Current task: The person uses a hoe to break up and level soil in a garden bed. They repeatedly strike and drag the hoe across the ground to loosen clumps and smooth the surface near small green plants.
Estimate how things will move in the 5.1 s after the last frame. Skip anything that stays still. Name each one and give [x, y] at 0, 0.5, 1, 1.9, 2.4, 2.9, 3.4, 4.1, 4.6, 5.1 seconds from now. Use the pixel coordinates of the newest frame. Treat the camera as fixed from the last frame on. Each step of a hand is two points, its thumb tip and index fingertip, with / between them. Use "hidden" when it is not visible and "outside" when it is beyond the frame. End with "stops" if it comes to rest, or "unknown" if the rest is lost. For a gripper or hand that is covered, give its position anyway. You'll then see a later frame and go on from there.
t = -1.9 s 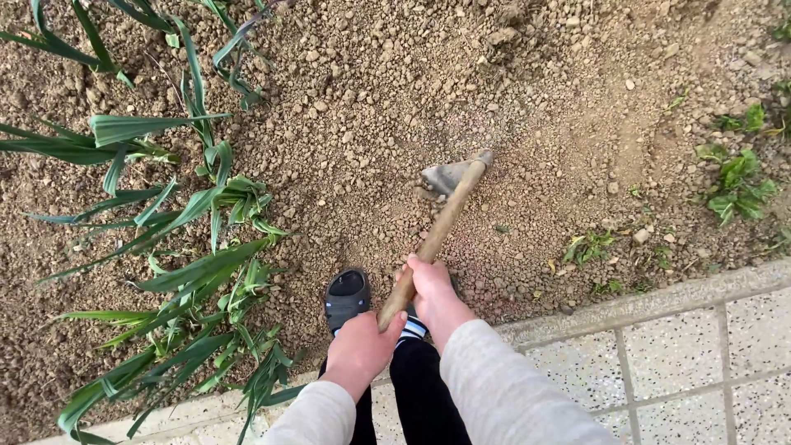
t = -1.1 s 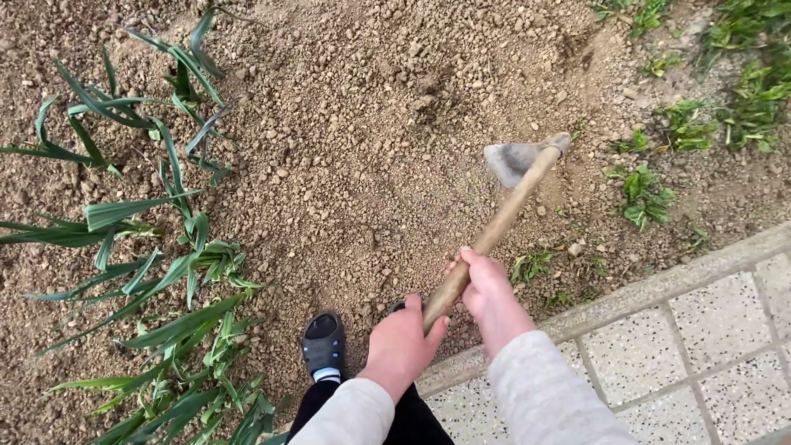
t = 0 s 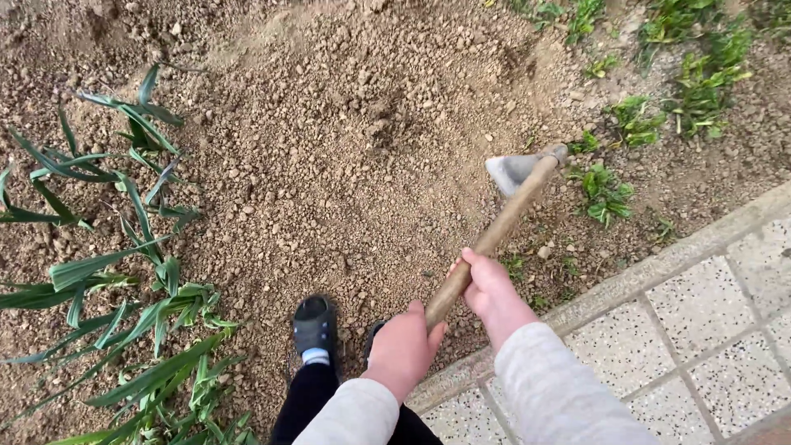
wooden-handled hoe: [501, 227] [434, 247] [428, 173] [372, 160] [340, 204] [362, 172] [357, 204] [398, 211] [450, 208] [430, 263]
left hand: [442, 328]/[422, 327] [392, 334]/[371, 338] [380, 276]/[358, 275] [335, 277]/[317, 279] [310, 307]/[292, 315] [326, 293]/[310, 292] [336, 309]/[319, 315] [374, 302]/[356, 308] [401, 318]/[380, 317] [394, 358]/[373, 360]
right hand: [459, 253]/[462, 255] [405, 268]/[409, 270] [396, 204]/[410, 207] [339, 198]/[346, 200] [318, 236]/[325, 238] [325, 212]/[333, 217] [330, 232]/[334, 237] [375, 238]/[378, 241] [413, 238]/[413, 243] [400, 283]/[402, 287]

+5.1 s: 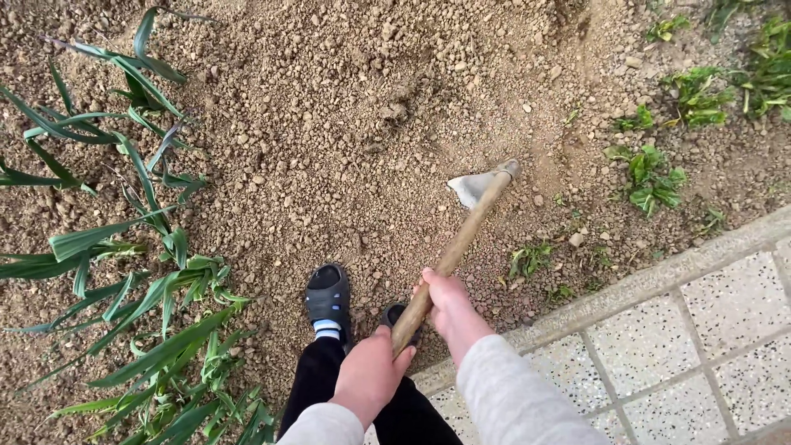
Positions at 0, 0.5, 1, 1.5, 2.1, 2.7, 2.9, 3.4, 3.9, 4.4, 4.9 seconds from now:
wooden-handled hoe: [456, 248] [548, 253] [518, 274] [482, 275] [444, 281] [393, 292] [388, 289] [360, 291] [363, 268] [327, 289] [341, 248]
left hand: [413, 348]/[390, 348] [470, 346]/[447, 335] [458, 362]/[434, 354] [418, 370]/[395, 361] [388, 390]/[366, 382] [356, 395]/[337, 395] [347, 403]/[329, 402] [332, 401]/[313, 405] [330, 394]/[312, 393] [307, 404]/[297, 404] [313, 384]/[301, 384]
right hand: [422, 269]/[423, 273] [503, 269]/[504, 274] [479, 286]/[478, 289] [440, 291]/[439, 296] [404, 307]/[404, 311] [364, 314]/[368, 317] [356, 318]/[361, 322] [341, 318]/[346, 321] [335, 306]/[341, 310] [306, 323]/[312, 325] [310, 303]/[317, 302]

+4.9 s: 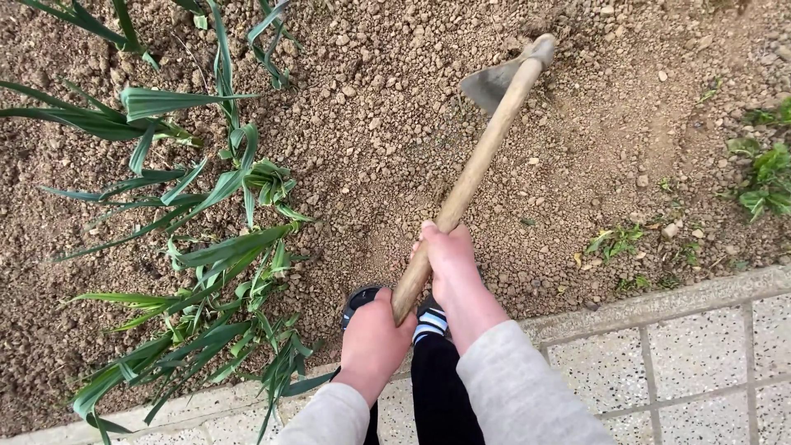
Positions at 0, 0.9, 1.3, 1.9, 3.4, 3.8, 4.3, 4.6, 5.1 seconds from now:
wooden-handled hoe: [475, 171] [415, 202] [451, 201] [441, 216] [550, 185] [554, 212] [635, 123] [544, 158] [628, 78]
left hand: [411, 313]/[393, 311] [377, 336]/[361, 334] [383, 335]/[369, 327] [390, 343]/[374, 339] [489, 292]/[468, 285] [495, 314]/[472, 309] [528, 247]/[507, 243] [487, 255]/[467, 252] [518, 197]/[497, 195]
right hand: [425, 225]/[431, 226] [381, 249]/[389, 250] [405, 243]/[408, 252] [405, 253]/[409, 260] [507, 215]/[507, 221] [516, 231]/[511, 239] [571, 154]/[568, 162] [500, 180]/[497, 187] [566, 104]/[560, 116]

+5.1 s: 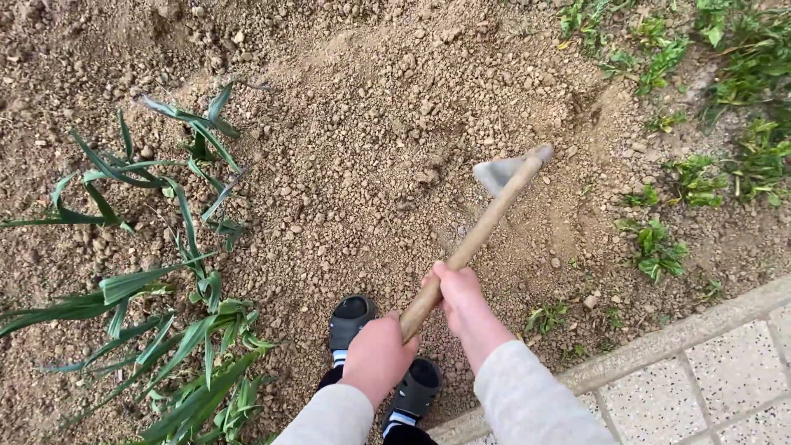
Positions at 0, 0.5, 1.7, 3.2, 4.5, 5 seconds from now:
wooden-handled hoe: [476, 237] [422, 236] [474, 183] [609, 111] [580, 149] [653, 134]
left hand: [415, 337]/[401, 334] [390, 324]/[372, 331] [422, 279]/[411, 275] [526, 199]/[508, 198] [514, 222]/[502, 214] [561, 209]/[543, 203]
right hand: [435, 263]/[434, 270] [396, 261]/[394, 269] [436, 217]/[443, 216] [571, 123]/[569, 135] [552, 152]/[551, 157] [618, 137]/[616, 141]

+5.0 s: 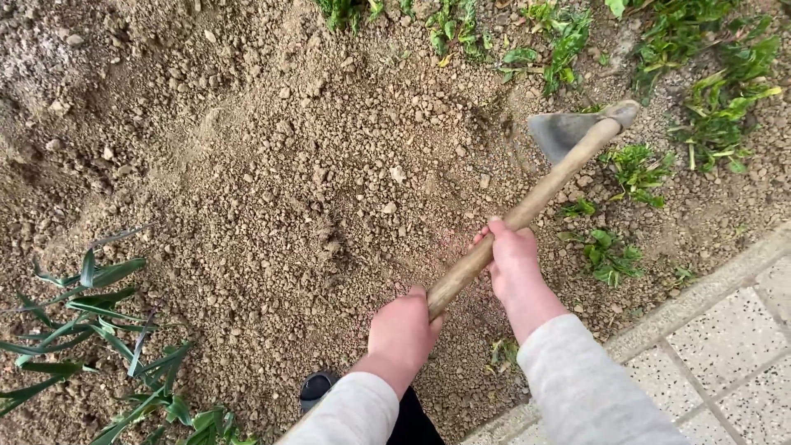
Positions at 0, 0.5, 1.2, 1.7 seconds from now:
wooden-handled hoe: [529, 208] [503, 216] [533, 183] [491, 207]
left hand: [443, 322]/[427, 313] [454, 307]/[427, 318] [466, 281]/[435, 288] [455, 291]/[430, 312]
right hand: [490, 220]/[492, 221] [471, 233]/[472, 233] [495, 197]/[493, 202] [462, 217]/[464, 219]

